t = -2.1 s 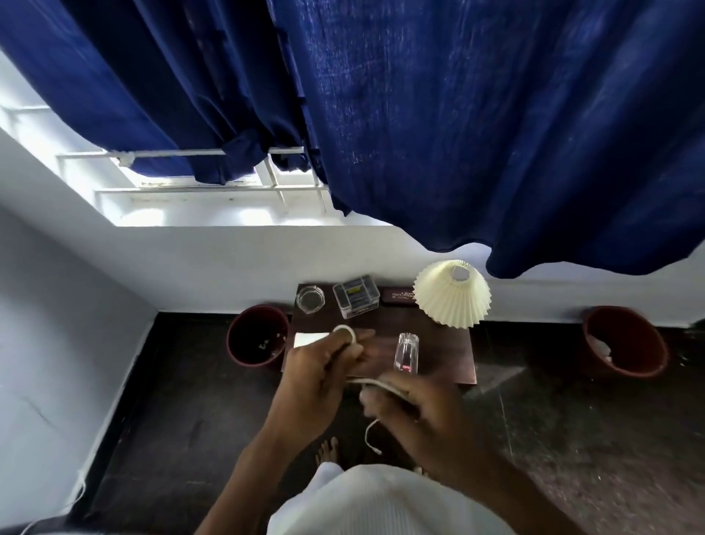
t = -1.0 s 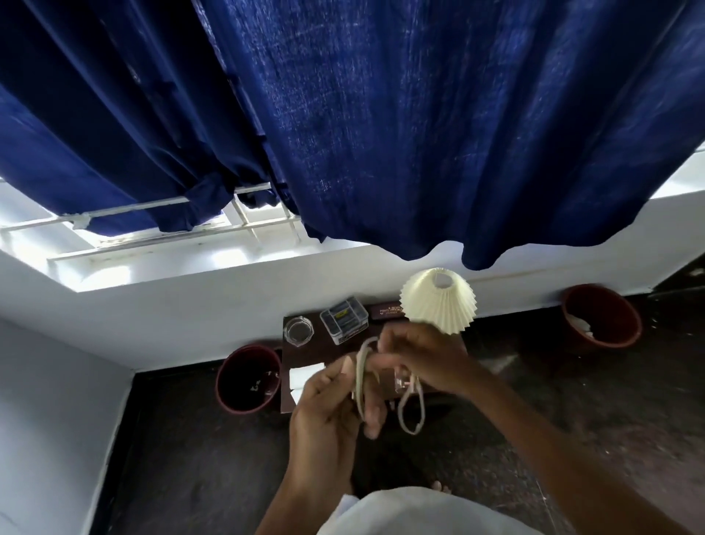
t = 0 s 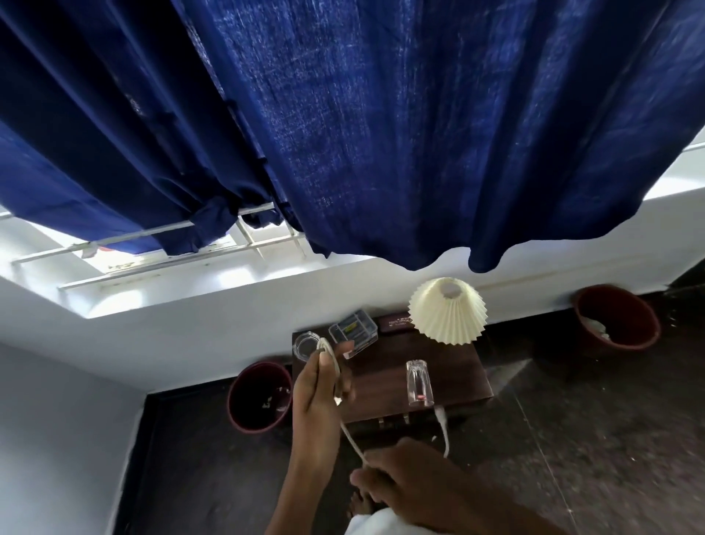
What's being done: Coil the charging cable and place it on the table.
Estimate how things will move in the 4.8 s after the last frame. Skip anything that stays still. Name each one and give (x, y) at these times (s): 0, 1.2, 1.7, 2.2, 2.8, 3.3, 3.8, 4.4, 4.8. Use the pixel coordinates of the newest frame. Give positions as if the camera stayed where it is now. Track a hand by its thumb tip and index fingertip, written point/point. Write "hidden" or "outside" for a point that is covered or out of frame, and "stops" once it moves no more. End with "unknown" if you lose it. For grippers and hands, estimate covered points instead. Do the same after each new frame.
white charging cable: (334, 375) (337, 378) (342, 384) (352, 384) (378, 383) (359, 388) (365, 379) (392, 343) (396, 348)
left hand: (321, 351)/(354, 353) (316, 361)/(335, 392) (323, 373)/(329, 411) (335, 364)/(352, 394) (351, 372)/(374, 394) (339, 380)/(359, 386) (340, 370)/(358, 373) (378, 339)/(391, 339) (386, 351)/(387, 346)
right hand: (350, 467)/(371, 476) (376, 449)/(366, 445) (347, 446)/(348, 441) (360, 417)/(375, 429) (368, 412)/(359, 408) (372, 399)/(384, 359) (372, 381)/(377, 364) (399, 330)/(400, 324) (400, 343)/(405, 339)

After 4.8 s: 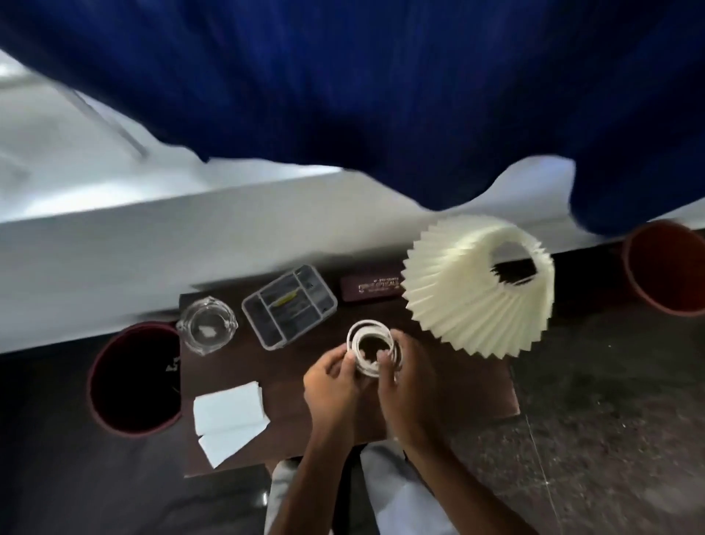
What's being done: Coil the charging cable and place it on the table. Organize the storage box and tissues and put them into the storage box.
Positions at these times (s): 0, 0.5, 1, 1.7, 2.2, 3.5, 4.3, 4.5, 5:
white charging cable: (372, 346) (376, 323) (378, 324) (373, 329) (385, 331) stops
left hand: (354, 356)/(355, 347) (363, 332)/(362, 328) (365, 328)/(364, 331) (352, 336)/(355, 341) (252, 345)/(260, 348) (207, 313)/(230, 310) (215, 432)/(194, 425) (217, 433)/(193, 415) (222, 420)/(214, 410)
right hand: (383, 351)/(391, 337) (387, 335)/(394, 315) (388, 333)/(393, 309) (380, 331)/(387, 309) (335, 308)/(345, 284) (313, 312)/(326, 290) (246, 407)/(240, 379) (256, 407)/(240, 388) (255, 412)/(244, 388)

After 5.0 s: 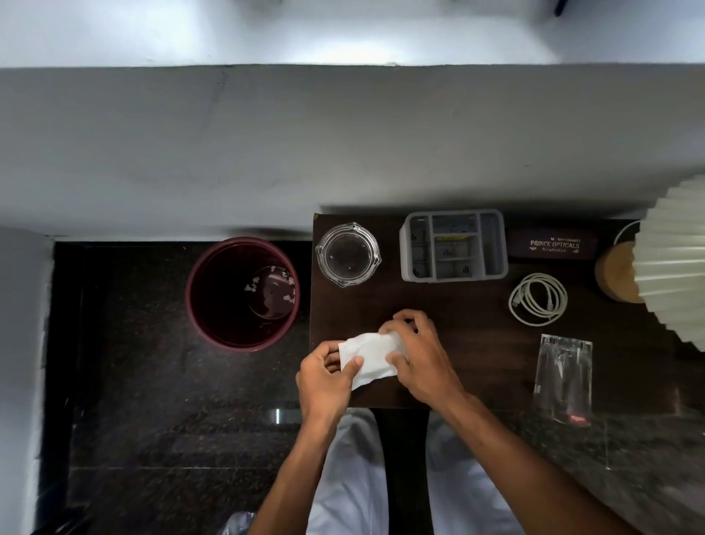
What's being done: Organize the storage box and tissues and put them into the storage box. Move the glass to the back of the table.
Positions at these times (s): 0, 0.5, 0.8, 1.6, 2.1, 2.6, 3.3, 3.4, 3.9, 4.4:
white folded tissues: (371, 357) (434, 343) (512, 285) (520, 247) (500, 236) stops
clear drinking glass: (564, 378) (564, 378) (564, 378) (564, 378) (564, 378) (579, 376) (569, 384) (563, 389) (500, 379) (378, 298)
left hand: (362, 359)/(351, 347) (420, 348)/(408, 322) (452, 283)/(439, 260) (521, 235)/(533, 256) (483, 243)/(513, 252) (535, 346)/(535, 341) (540, 377)/(554, 366) (528, 388)/(547, 355) (496, 403)/(491, 328) (393, 340)/(371, 267)
right hand: (391, 357)/(382, 330) (451, 341)/(436, 325) (520, 288)/(523, 280) (513, 256)/(508, 247) (504, 257)/(509, 229) (583, 385)/(604, 361) (570, 374)/(600, 332) (570, 374)/(590, 334) (527, 340)/(490, 340) (375, 343)/(384, 271)

